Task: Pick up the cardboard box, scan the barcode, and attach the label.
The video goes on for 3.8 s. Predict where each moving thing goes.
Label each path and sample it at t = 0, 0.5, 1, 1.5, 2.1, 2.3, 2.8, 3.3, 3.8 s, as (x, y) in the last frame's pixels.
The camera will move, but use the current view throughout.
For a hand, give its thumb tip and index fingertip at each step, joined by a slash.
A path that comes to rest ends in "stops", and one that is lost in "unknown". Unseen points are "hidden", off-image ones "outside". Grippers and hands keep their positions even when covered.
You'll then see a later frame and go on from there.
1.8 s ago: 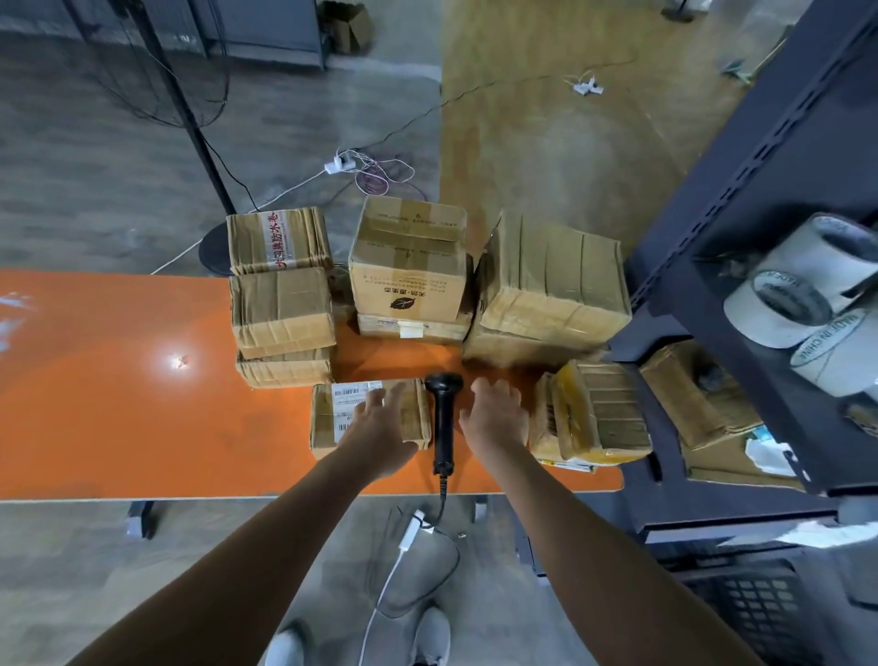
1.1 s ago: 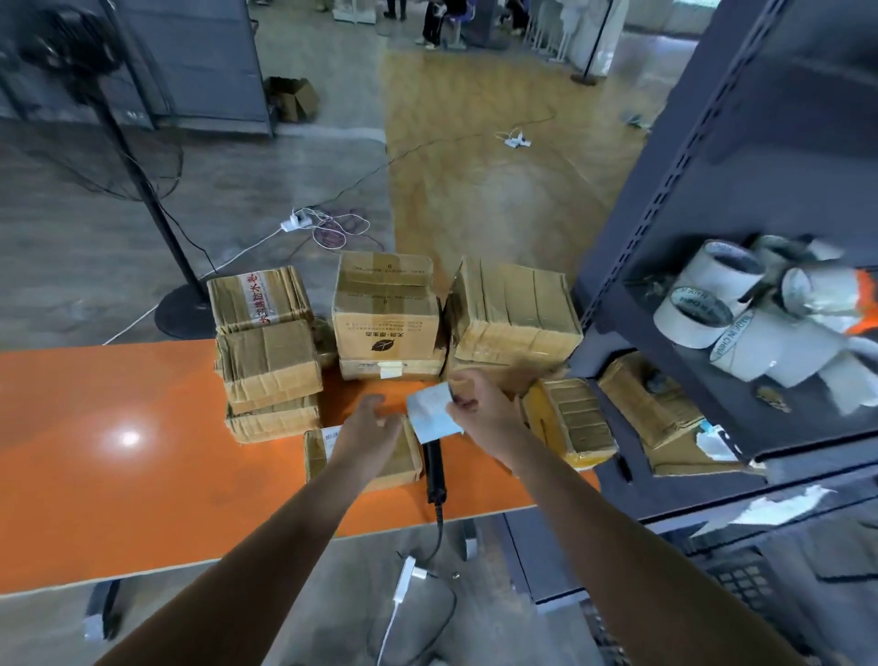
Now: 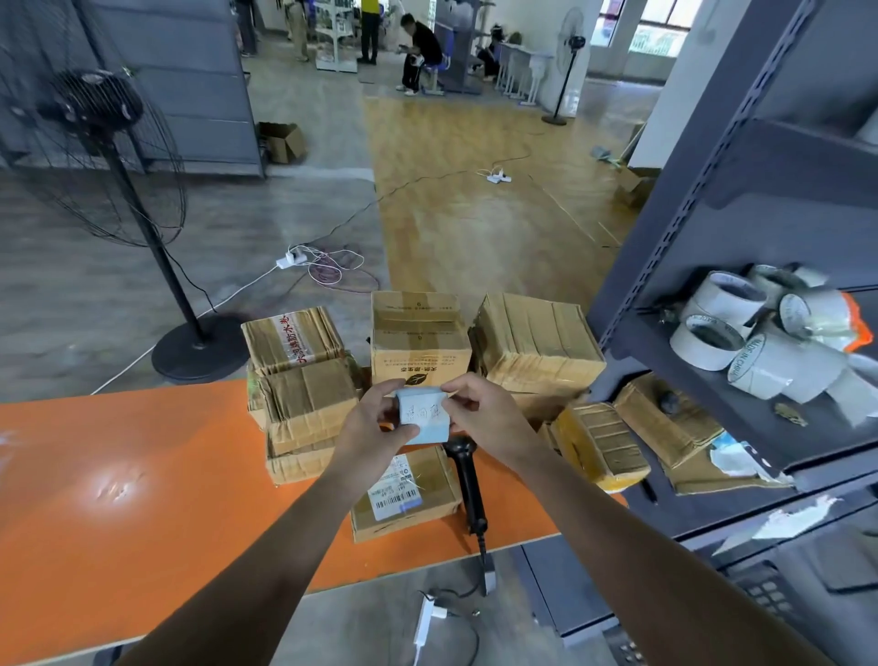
blue label roll: (424, 415) (429, 413) (446, 426) (474, 434) (502, 472) (498, 478) (503, 468) stops
small white sticker label: (424, 409) (429, 403) (449, 433) (477, 433) (472, 459) (466, 468) (438, 470) (432, 499) (436, 488)
left hand: (416, 425)/(405, 380) (420, 415)/(415, 389) (434, 432)/(433, 422) (460, 437)/(463, 434) (459, 467)/(454, 463) (452, 475)/(449, 470) (423, 476)/(423, 469) (423, 509)/(403, 498) (416, 487)/(404, 482)
right hand: (443, 401)/(441, 392) (452, 393)/(453, 398) (466, 399)/(468, 390) (492, 417)/(495, 405) (506, 461)/(509, 451) (495, 469)/(504, 456) (460, 450)/(458, 460) (447, 479)/(447, 487) (451, 466)/(452, 478)

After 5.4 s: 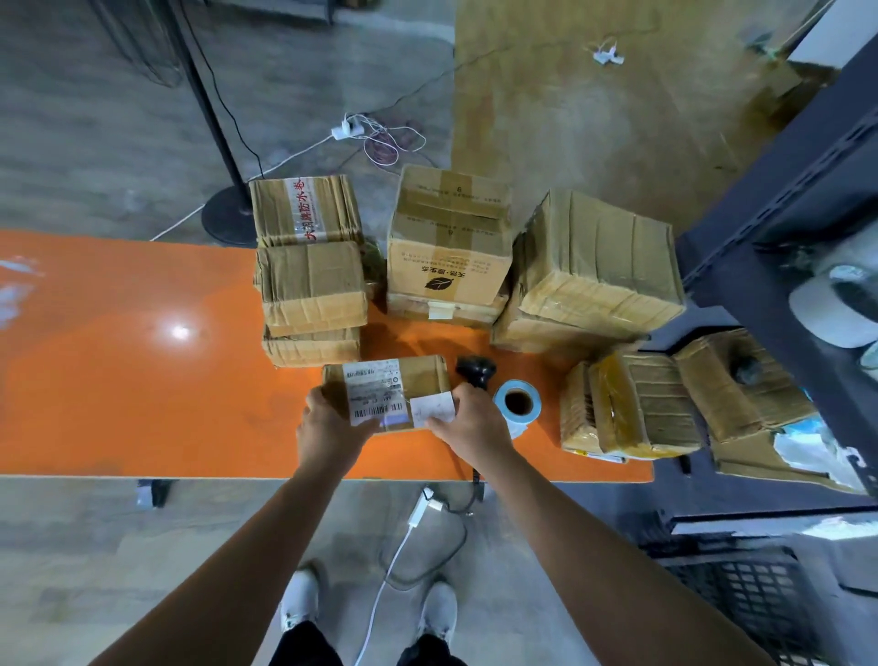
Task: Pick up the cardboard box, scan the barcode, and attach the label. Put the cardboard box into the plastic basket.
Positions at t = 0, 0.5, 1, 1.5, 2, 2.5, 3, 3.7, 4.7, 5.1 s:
oblong cardboard box with shipping label: (388, 394) (391, 388) (491, 492) outside hidden hidden outside outside (681, 588) (670, 583)
small white sticker label: (432, 409) (447, 400) (546, 541) outside hidden hidden outside outside (700, 594) (690, 591)
left hand: (379, 424)/(326, 397) (376, 423)/(329, 382) (458, 520)/(450, 442) outside unknown
right hand: (426, 417)/(451, 407) (428, 423)/(464, 383) (492, 571)/(597, 512) outside unknown

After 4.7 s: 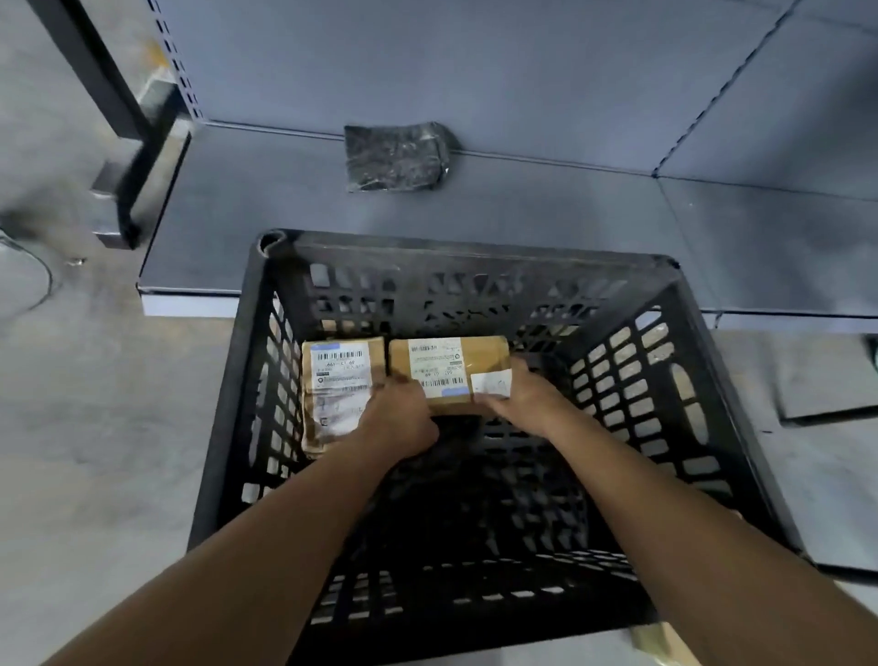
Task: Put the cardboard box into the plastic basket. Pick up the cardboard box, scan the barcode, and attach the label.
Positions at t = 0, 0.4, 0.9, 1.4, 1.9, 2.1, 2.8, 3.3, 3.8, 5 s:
oblong cardboard box with shipping label: (450, 372) (439, 373) (412, 361) stops
small white sticker label: (491, 384) (479, 387) (590, 299) hidden hidden hidden hidden hidden hidden hidden
left hand: (425, 425)/(413, 399) (418, 445)/(421, 404) (426, 551)/(355, 165) unknown
right hand: (475, 398)/(502, 365) (463, 405)/(491, 358) (584, 299)/(603, 189) unknown

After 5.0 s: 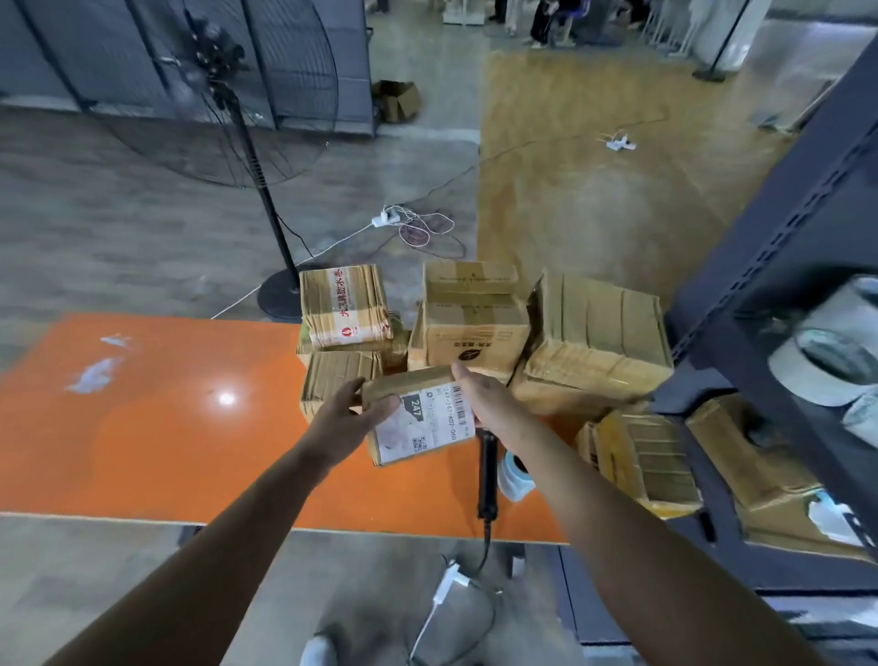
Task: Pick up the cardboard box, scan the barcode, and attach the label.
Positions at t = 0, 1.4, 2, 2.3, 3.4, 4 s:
small cardboard box with 247 label: (418, 413) (437, 452) stops
black handheld barcode scanner: (488, 470) (488, 470) (484, 447) (492, 443) (471, 440) (461, 433)
left hand: (391, 401)/(391, 396) (412, 475)/(399, 479) (417, 522)/(426, 464) (414, 521)/(428, 459) (392, 487)/(410, 442) (391, 489)/(407, 441)
right hand: (447, 355)/(443, 387) (465, 449)/(479, 425) (493, 471)/(500, 448) (486, 463)/(511, 445) (456, 426)/(452, 443) (443, 422)/(443, 442)

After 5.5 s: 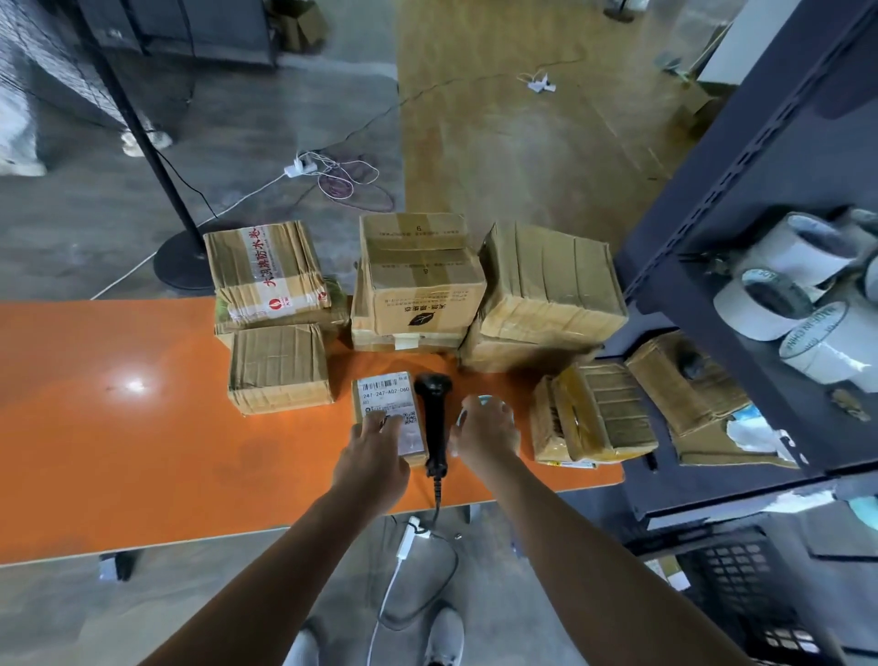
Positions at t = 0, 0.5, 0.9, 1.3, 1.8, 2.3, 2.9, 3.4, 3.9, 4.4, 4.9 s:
blue label roll: (483, 404) (487, 411) (471, 409) (449, 382) (423, 387) (423, 394) (433, 398) (446, 401) (476, 418) (478, 444) (493, 434)
small white sticker label: hidden hidden hidden hidden hidden (426, 385) (438, 382) (444, 380) (449, 385) (445, 422) (405, 428)
left hand: (397, 453)/(399, 412) (404, 457)/(407, 416) (427, 436)/(422, 412) (441, 380)/(438, 375) (418, 406)/(410, 392) (415, 410)/(414, 393) (420, 403)/(418, 367) (412, 370)/(418, 369) (415, 381)/(425, 376) (409, 425)/(421, 432) (378, 437)/(386, 436)
right hand: (459, 426)/(467, 407) (462, 414)/(476, 393) (476, 406)/(485, 373) (462, 401)/(477, 335) (454, 371)/(448, 351) (450, 375)/(454, 368) (454, 388)/(463, 373) (454, 406)/(469, 350) (479, 417)/(486, 380) (475, 450)/(479, 410) (442, 419)/(438, 429)

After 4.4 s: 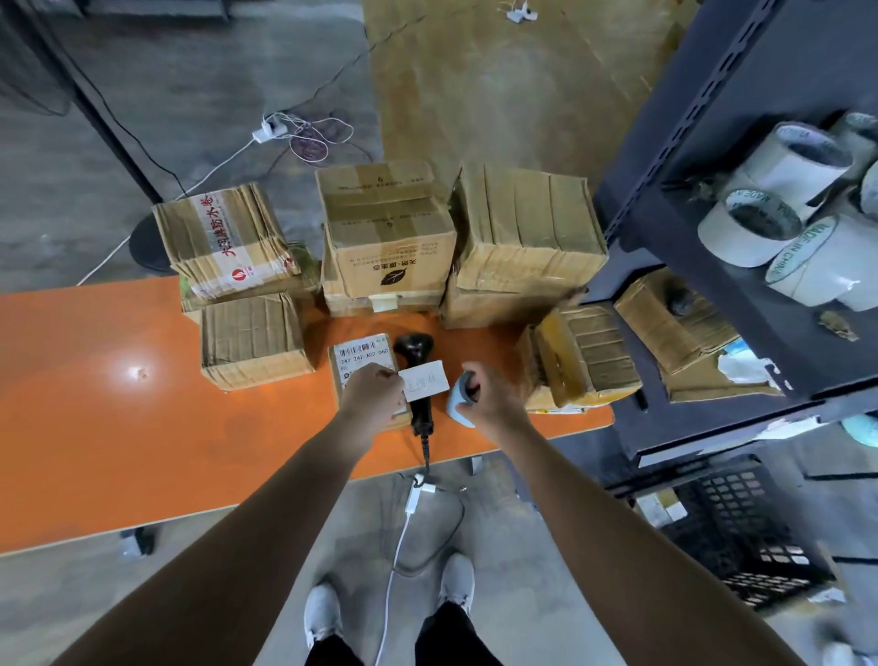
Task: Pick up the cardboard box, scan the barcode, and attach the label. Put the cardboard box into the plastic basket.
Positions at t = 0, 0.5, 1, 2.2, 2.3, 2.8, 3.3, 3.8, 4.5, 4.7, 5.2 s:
blue label roll: (464, 400) (478, 388) (478, 388) (478, 388) (478, 388) (478, 388) (478, 388) (478, 388) hidden hidden hidden
small cardboard box with 247 label: (368, 378) (368, 378) (368, 378) (368, 378) (368, 378) (363, 384) (380, 388) (565, 631) outside hidden hidden
small white sticker label: (424, 380) (384, 390) (376, 406) (376, 403) (377, 403) (372, 402) (388, 398) (561, 624) outside hidden outside
left hand: (387, 387)/(400, 393) (357, 401)/(365, 400) (354, 417)/(356, 414) (349, 400)/(330, 395) (360, 388)/(332, 396) (361, 414)/(334, 395) (349, 379)/(339, 384) (504, 596)/(486, 498) outside unknown
right hand: (460, 406)/(462, 366) (422, 378)/(419, 388) (396, 387)/(395, 395) (390, 382)/(404, 366) (379, 377)/(402, 382) (382, 408)/(396, 383) (403, 363)/(423, 364) (606, 624)/(623, 618) outside unknown

